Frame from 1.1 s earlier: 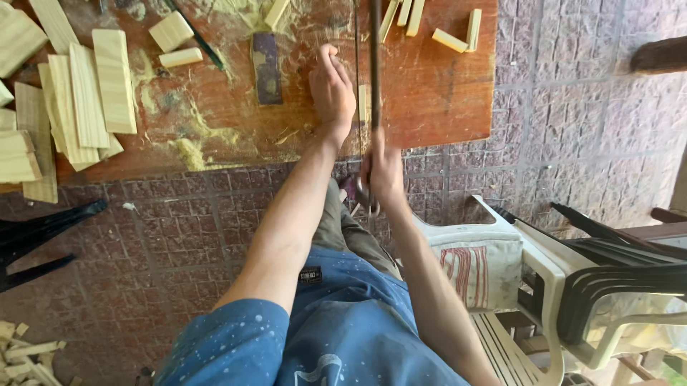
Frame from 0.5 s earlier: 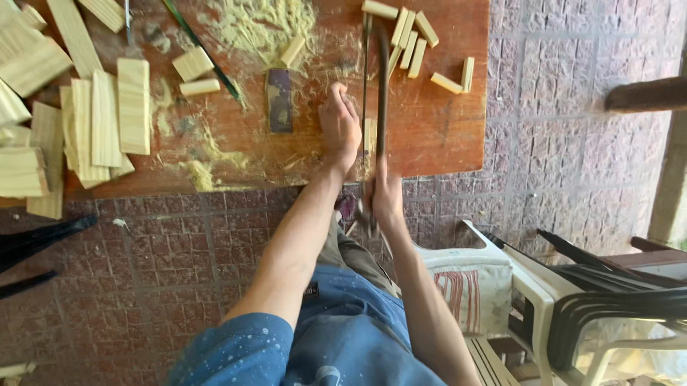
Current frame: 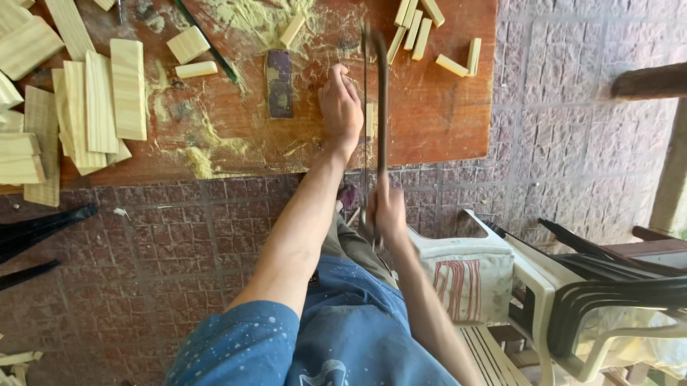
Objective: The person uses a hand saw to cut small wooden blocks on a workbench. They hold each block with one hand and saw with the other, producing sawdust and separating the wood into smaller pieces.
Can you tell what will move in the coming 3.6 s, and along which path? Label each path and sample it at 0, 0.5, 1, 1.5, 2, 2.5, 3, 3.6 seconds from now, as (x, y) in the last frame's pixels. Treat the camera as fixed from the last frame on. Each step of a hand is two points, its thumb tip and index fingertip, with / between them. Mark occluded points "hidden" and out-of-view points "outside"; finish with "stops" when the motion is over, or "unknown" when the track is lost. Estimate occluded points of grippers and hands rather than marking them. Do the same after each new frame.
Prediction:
metal-frame hacksaw: (382, 134) (387, 162) (378, 102) (388, 122) (385, 161) (382, 139) (384, 111) (380, 135)
small pale wooden block: (369, 120) (366, 117) (365, 113) (366, 125) (367, 136) stops
left hand: (342, 78)/(350, 74) (341, 75)/(350, 73) (341, 70)/(347, 69) (346, 78)/(351, 74) (346, 94)/(351, 91) stops
right hand: (383, 174)/(373, 210) (394, 194)/(387, 229) (379, 131)/(373, 171) (386, 153)/(376, 192) (389, 193)/(376, 234) (386, 171)/(373, 214) (384, 142)/(369, 185) (386, 167)/(372, 212)

